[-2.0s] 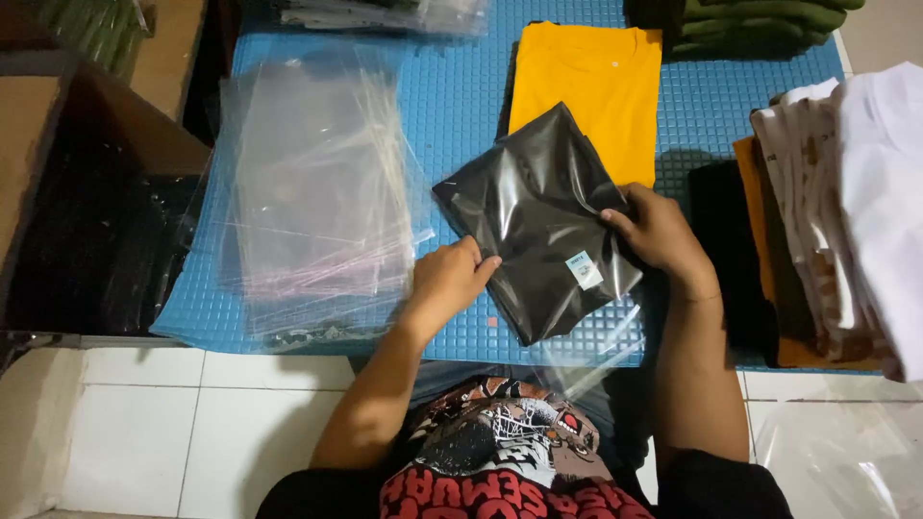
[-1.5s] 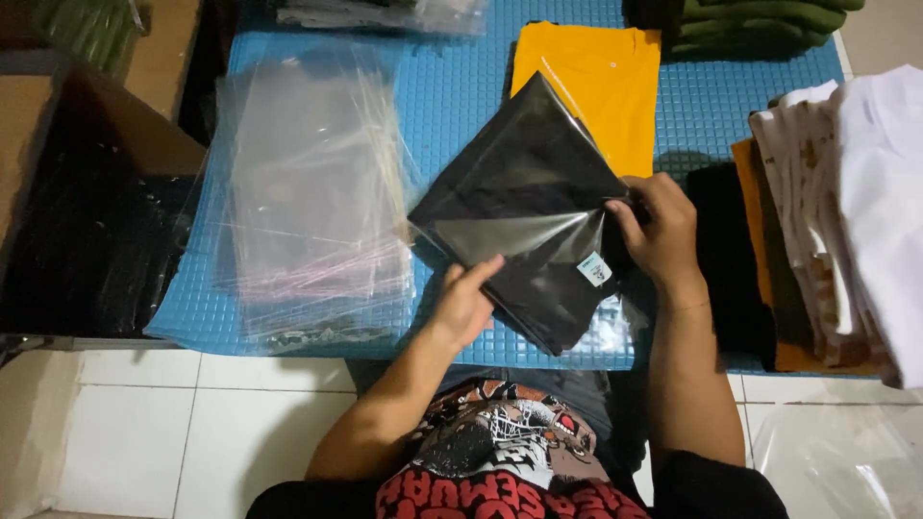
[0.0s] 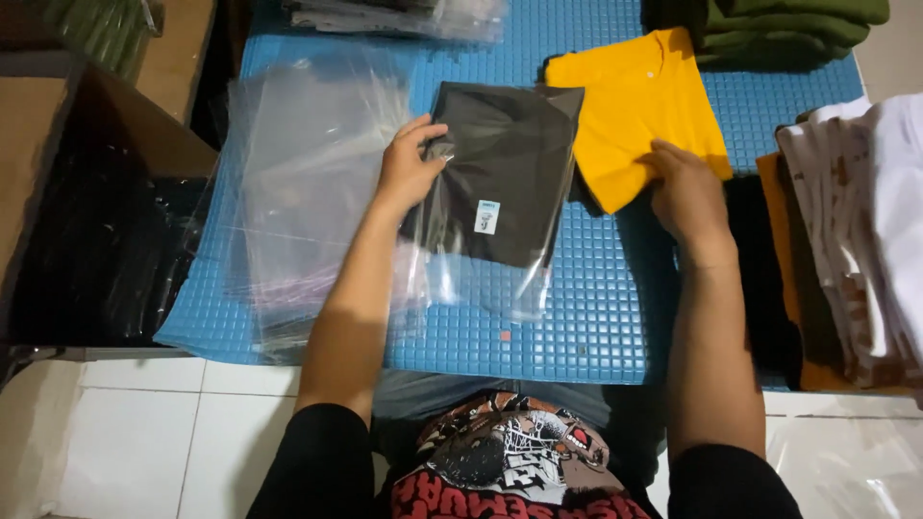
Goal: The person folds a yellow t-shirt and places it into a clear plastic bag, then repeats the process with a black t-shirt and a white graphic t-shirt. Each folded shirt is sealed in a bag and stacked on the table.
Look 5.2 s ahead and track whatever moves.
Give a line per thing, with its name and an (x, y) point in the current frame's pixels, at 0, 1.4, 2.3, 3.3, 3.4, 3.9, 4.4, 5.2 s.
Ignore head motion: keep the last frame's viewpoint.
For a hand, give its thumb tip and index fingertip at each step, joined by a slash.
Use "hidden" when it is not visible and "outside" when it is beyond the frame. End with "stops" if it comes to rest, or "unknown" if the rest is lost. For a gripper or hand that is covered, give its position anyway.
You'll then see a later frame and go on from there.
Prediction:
dark t-shirt in clear bag: (499, 176) (482, 142) (472, 159) stops
yellow t-shirt: (637, 118) (603, 145) (580, 197) (564, 252) (547, 282) (541, 281) (553, 255) (552, 254)
left hand: (440, 161)/(443, 128) (484, 198)/(486, 155) (535, 272)/(498, 206) (416, 186)/(423, 169) (460, 225)/(444, 212) (447, 272)/(433, 262) (496, 282)/(474, 294) (548, 318)/(552, 288)
right hand: (661, 178)/(639, 156) (599, 205)/(603, 170) (557, 269)/(546, 224) (620, 307)/(630, 314) (622, 328)/(636, 354) (574, 245)/(597, 234) (611, 246)/(621, 225) (531, 302)/(559, 271)

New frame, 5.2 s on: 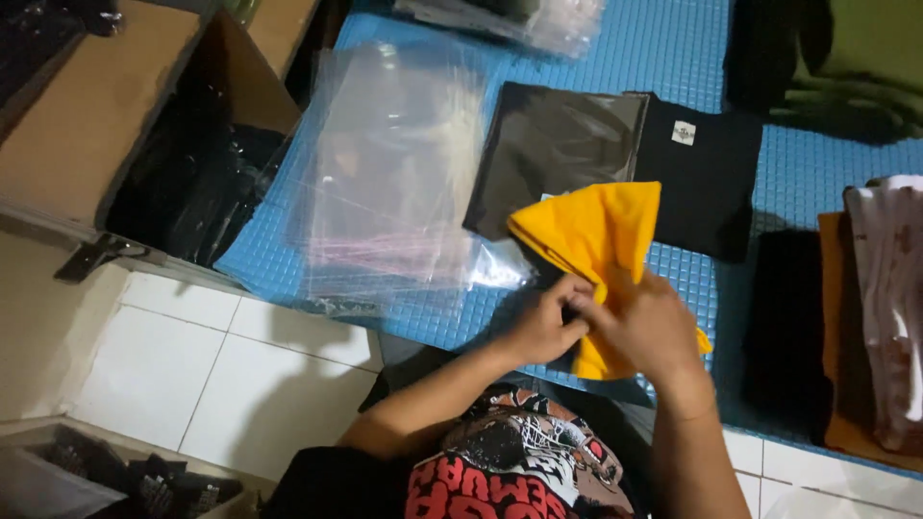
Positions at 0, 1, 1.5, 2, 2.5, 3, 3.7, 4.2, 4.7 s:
yellow t-shirt: (606, 259) (591, 249) (592, 249) (599, 275) (558, 269) (543, 226) (597, 265) (605, 269) (616, 263)
clear plastic bag: hidden (393, 166) (410, 170) (430, 177) (499, 197) (549, 198) (557, 232) (570, 244) (594, 248)
left hand: (585, 323)/(595, 295) (369, 210)/(369, 213) (424, 255)/(416, 267) (441, 275)/(415, 246) (460, 262)/(469, 239) (571, 285)/(589, 246) (583, 323)/(590, 255) (601, 303)/(598, 219) (598, 312)/(600, 221)
right hand: (575, 302)/(604, 281) (588, 295)/(601, 271) (590, 297)/(604, 272) (612, 333)/(610, 302) (578, 316)/(574, 293) (563, 299)/(573, 293) (604, 263)/(585, 262) (613, 279)/(590, 276) (620, 266)/(604, 257)

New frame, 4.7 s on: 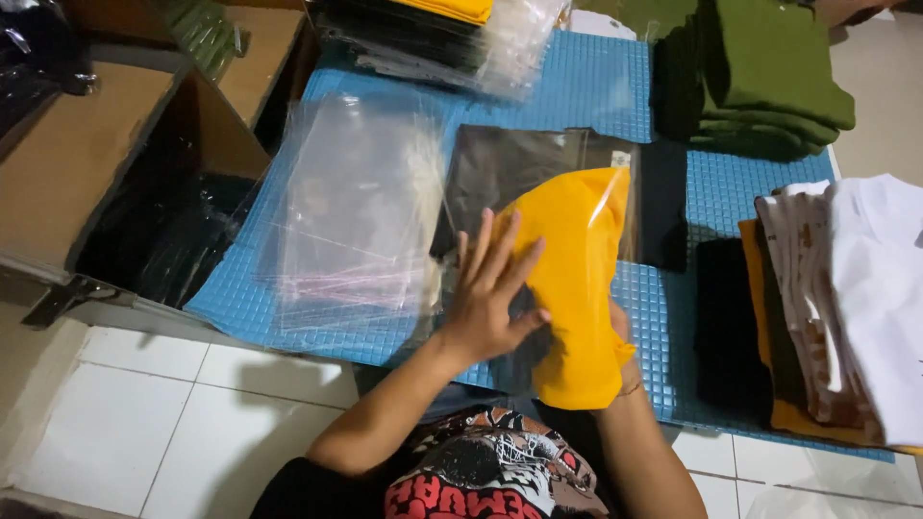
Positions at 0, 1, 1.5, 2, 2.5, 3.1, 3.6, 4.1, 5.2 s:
yellow t-shirt: (571, 281) (551, 308) (562, 298) (570, 297) (568, 300) (543, 291) (537, 296) (542, 292) (515, 282)
clear plastic bag: (548, 267) (588, 318) (596, 320) (596, 312) (588, 311) (562, 305) (557, 311) (564, 305) (545, 297)
left hand: (553, 321)/(547, 240) (459, 236)/(464, 228) (486, 264)/(486, 245) (511, 265)/(508, 231) (529, 290)/(534, 248) (538, 374)/(560, 354) (547, 396)/(561, 381) (564, 391)/(575, 375) (566, 389)/(583, 373)
right hand: (574, 283)/(561, 276) (561, 325)/(561, 295) (569, 307)/(558, 272) (509, 318)/(522, 250) (584, 337)/(603, 285) (696, 334)/(703, 310) (692, 313)/(691, 292) (618, 387)/(626, 397) (577, 354)/(563, 322)

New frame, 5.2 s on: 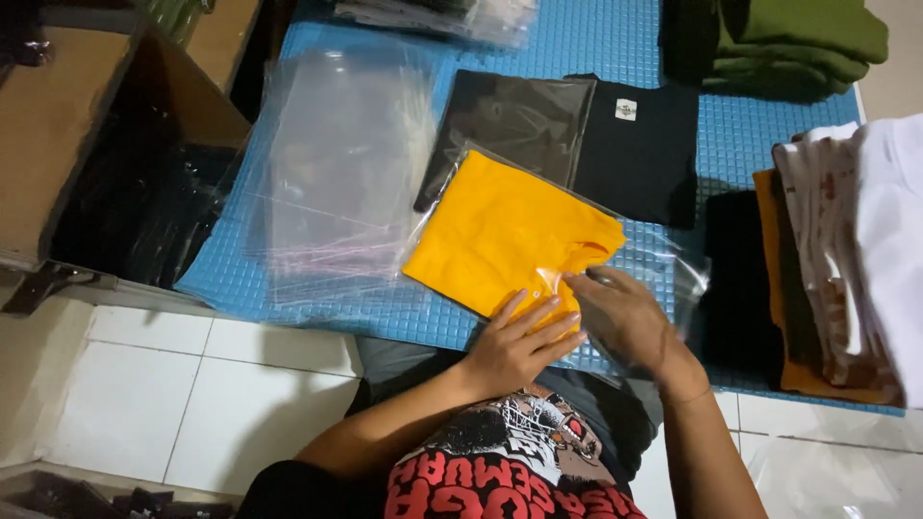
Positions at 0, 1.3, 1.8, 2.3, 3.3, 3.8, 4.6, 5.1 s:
dark t-shirt in clear bag: (505, 127) (505, 127) (505, 127) (505, 127) (505, 127) (487, 201) stops
yellow t-shirt: (512, 242) (494, 254) (492, 265) (506, 151) (509, 139) (485, 120) (497, 111) (498, 112)
black t-shirt with white tag: (635, 150) (635, 150) (635, 150) (635, 150) (640, 140) (635, 203) (619, 235) (628, 158)
clear plastic bag: (544, 257) (520, 277) (514, 291) (505, 185) (506, 166) (486, 148) (494, 138) (496, 141)
left hand: (566, 350)/(584, 334) (466, 319)/(513, 304) (467, 327)/(442, 324) (444, 185)/(420, 164) (461, 163)/(438, 159) (438, 142)/(419, 131) (442, 148)/(428, 117) (444, 126)/(424, 111)
right hand: (578, 314)/(563, 282) (732, 289)/(722, 283) (546, 268)/(554, 262) (581, 190)/(581, 171) (620, 205)/(624, 173) (597, 236)/(597, 232) (641, 194)/(651, 191) (670, 140)/(670, 152)

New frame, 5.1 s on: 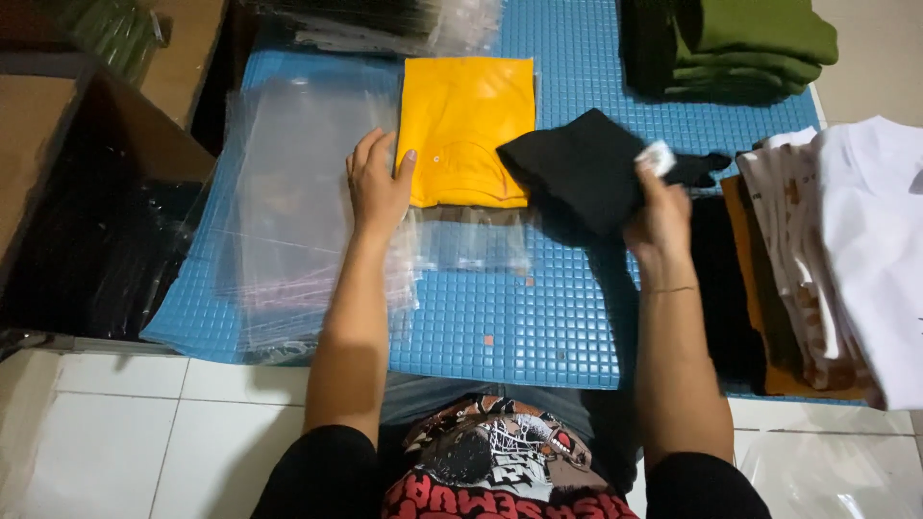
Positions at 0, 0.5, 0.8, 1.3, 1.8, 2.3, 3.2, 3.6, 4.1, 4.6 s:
dark t-shirt in clear bag: (469, 216) (469, 216) (489, 200) (537, 189) (583, 128) (567, 132) stops
yellow t-shirt: (467, 133) (470, 132) (496, 119) (575, 113) (547, 61) (571, 64) stops
black t-shirt with white tag: (598, 173) (576, 238) (575, 259) (588, 271) (576, 260) (580, 263) (573, 264) (538, 246) (533, 263) (533, 228)
clear plastic bag: (467, 161) (467, 159) (491, 144) (566, 136) (544, 81) (569, 88) stops
left hand: (413, 151)/(392, 136) (433, 178)/(411, 146) (462, 163)/(448, 132) (509, 148)/(520, 121) (485, 77)/(483, 67) (574, 173)/(583, 126) (527, 226)/(489, 236) (496, 232)/(476, 220) (513, 266)/(481, 243) (350, 242)/(357, 227)
right hand: (638, 152)/(639, 163) (587, 308)/(581, 317) (593, 295)/(611, 247) (594, 325)/(595, 279) (589, 297)/(583, 261) (598, 295)/(588, 260) (618, 264)/(640, 234) (571, 221)/(613, 213) (572, 244)/(559, 184) (553, 255)/(545, 228)

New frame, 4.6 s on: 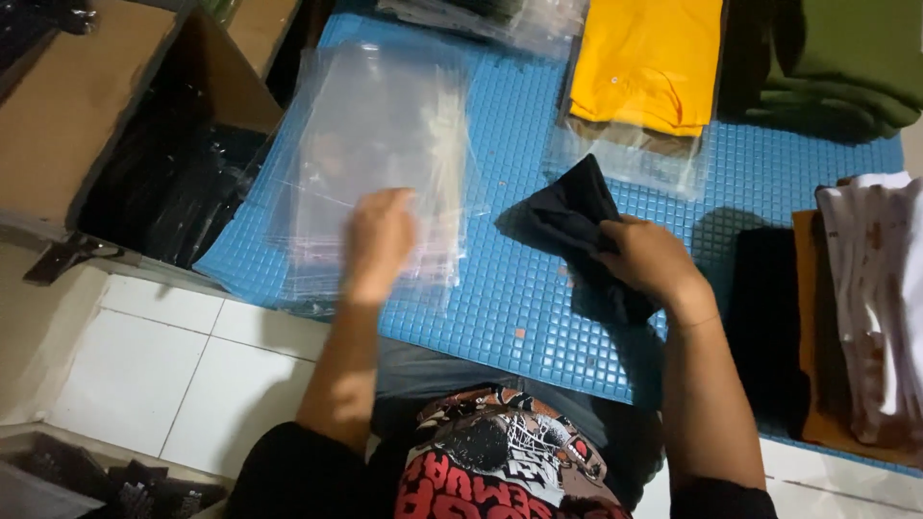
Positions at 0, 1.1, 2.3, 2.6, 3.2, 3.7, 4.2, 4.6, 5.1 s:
black t-shirt with white tag: (584, 231) (597, 225) (615, 215) (620, 213) (567, 299) (573, 252) (570, 264) (571, 212) (586, 198)
clear plastic bag: hidden (398, 165) (436, 159) (439, 159) (467, 153) (436, 148) (416, 150) (492, 139) (550, 118)
left hand: (402, 213)/(412, 199) (404, 198)/(401, 208) (459, 234)/(463, 232) (480, 238)/(459, 238) (471, 229)/(469, 227) (515, 222)/(515, 217) (582, 216)/(583, 217) (566, 234)/(565, 233) (646, 298)/(654, 283)
right hand: (601, 261)/(596, 232) (603, 249)/(598, 235) (624, 242)/(617, 221) (631, 242)/(621, 219) (589, 315)/(569, 303) (579, 279)/(565, 256) (554, 273)/(556, 272) (577, 249)/(574, 224) (586, 232)/(596, 204)

